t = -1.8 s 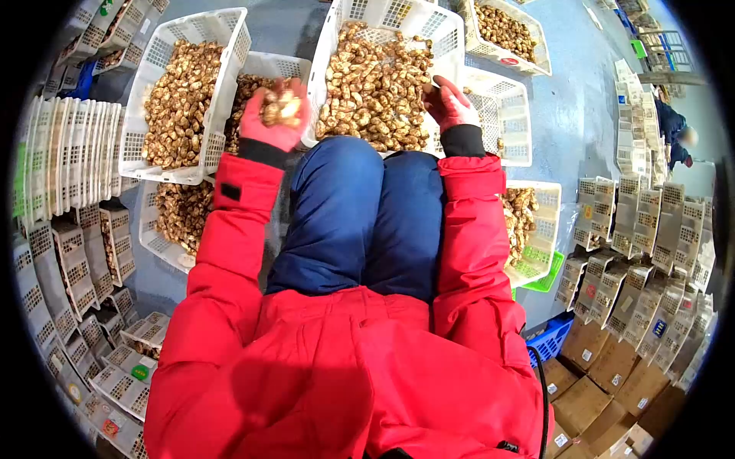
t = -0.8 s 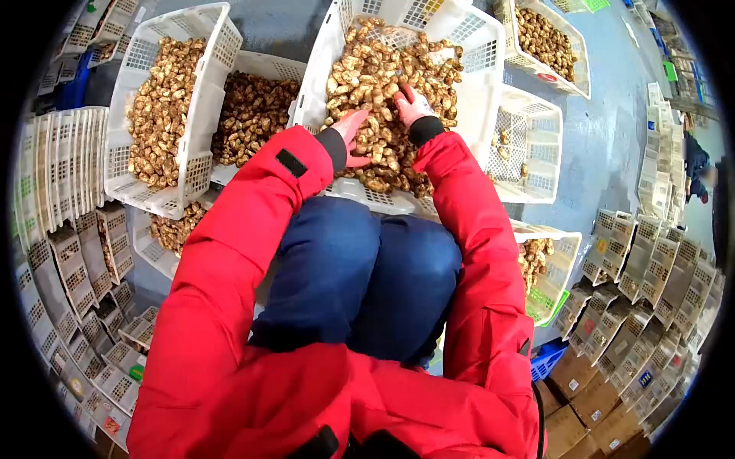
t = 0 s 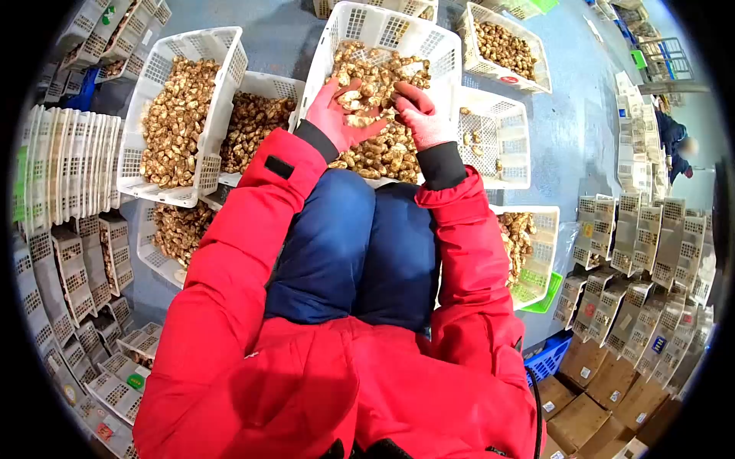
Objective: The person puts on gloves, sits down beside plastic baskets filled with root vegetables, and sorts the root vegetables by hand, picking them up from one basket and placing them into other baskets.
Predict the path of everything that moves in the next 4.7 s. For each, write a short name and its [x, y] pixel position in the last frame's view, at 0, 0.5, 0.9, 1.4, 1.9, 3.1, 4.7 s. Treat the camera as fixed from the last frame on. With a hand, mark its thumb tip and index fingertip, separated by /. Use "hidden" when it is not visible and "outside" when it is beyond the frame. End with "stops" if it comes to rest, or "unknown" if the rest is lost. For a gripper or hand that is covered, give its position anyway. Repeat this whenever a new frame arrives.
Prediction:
handful of tan root vegetables: [365, 101] [360, 100] [366, 101] [373, 104] [359, 111] [313, 111] hidden
left hand: [338, 80]/[363, 82] [330, 83]/[361, 77] [330, 83]/[358, 80] [336, 83]/[364, 81] [343, 93]/[359, 87] [300, 103]/[302, 77] [250, 113]/[272, 108]
right hand: [399, 108]/[399, 85] [371, 113]/[375, 89] [371, 100]/[384, 71] [411, 86]/[403, 66] [366, 105]/[374, 76] [329, 113]/[336, 85] [378, 113]/[377, 103]

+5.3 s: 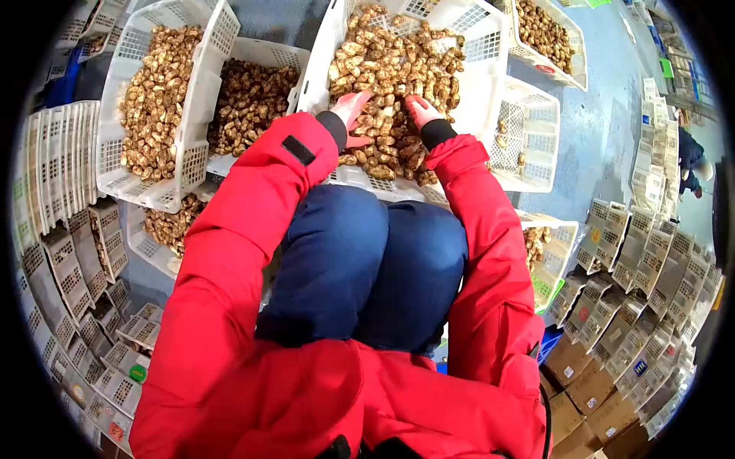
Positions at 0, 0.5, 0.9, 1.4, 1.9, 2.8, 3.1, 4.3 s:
handful of tan root vegetables: [386, 117] [384, 113] [397, 97] [394, 96] [385, 95] [388, 119] [388, 113] [363, 103]
single pale tan root vegetable: hidden hidden hidden hidden hidden [413, 65] [488, 66] hidden
left hand: [374, 110]/[368, 98] [369, 84]/[394, 99] [359, 64]/[412, 64] [349, 75]/[407, 61] [342, 75]/[388, 58] [359, 78]/[401, 71] [348, 77]/[389, 64] [322, 79]/[359, 60]
right hand: [405, 99]/[407, 96] [405, 92]/[393, 86] [459, 122]/[458, 85] [451, 126]/[453, 96] [419, 117]/[438, 84] [424, 83]/[422, 45] [513, 91]/[493, 43] [388, 157]/[392, 109]

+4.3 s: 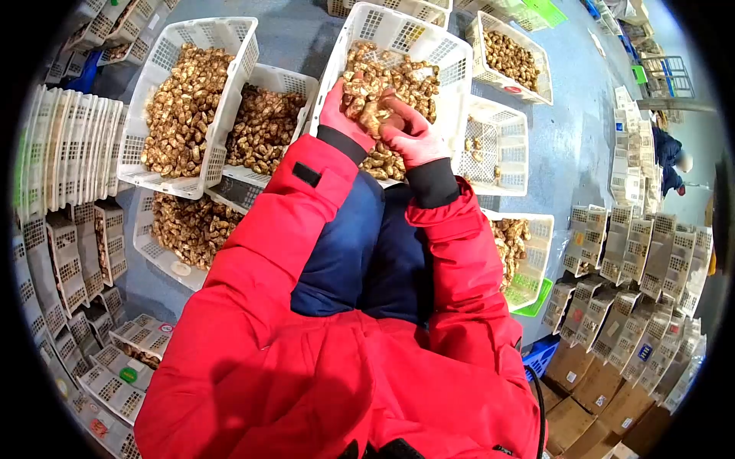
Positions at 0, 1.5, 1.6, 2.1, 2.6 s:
right hand: [384, 130]/[386, 103] [366, 125]/[369, 98] [360, 125]/[367, 95] [351, 124]/[360, 96] [425, 99]/[416, 71]

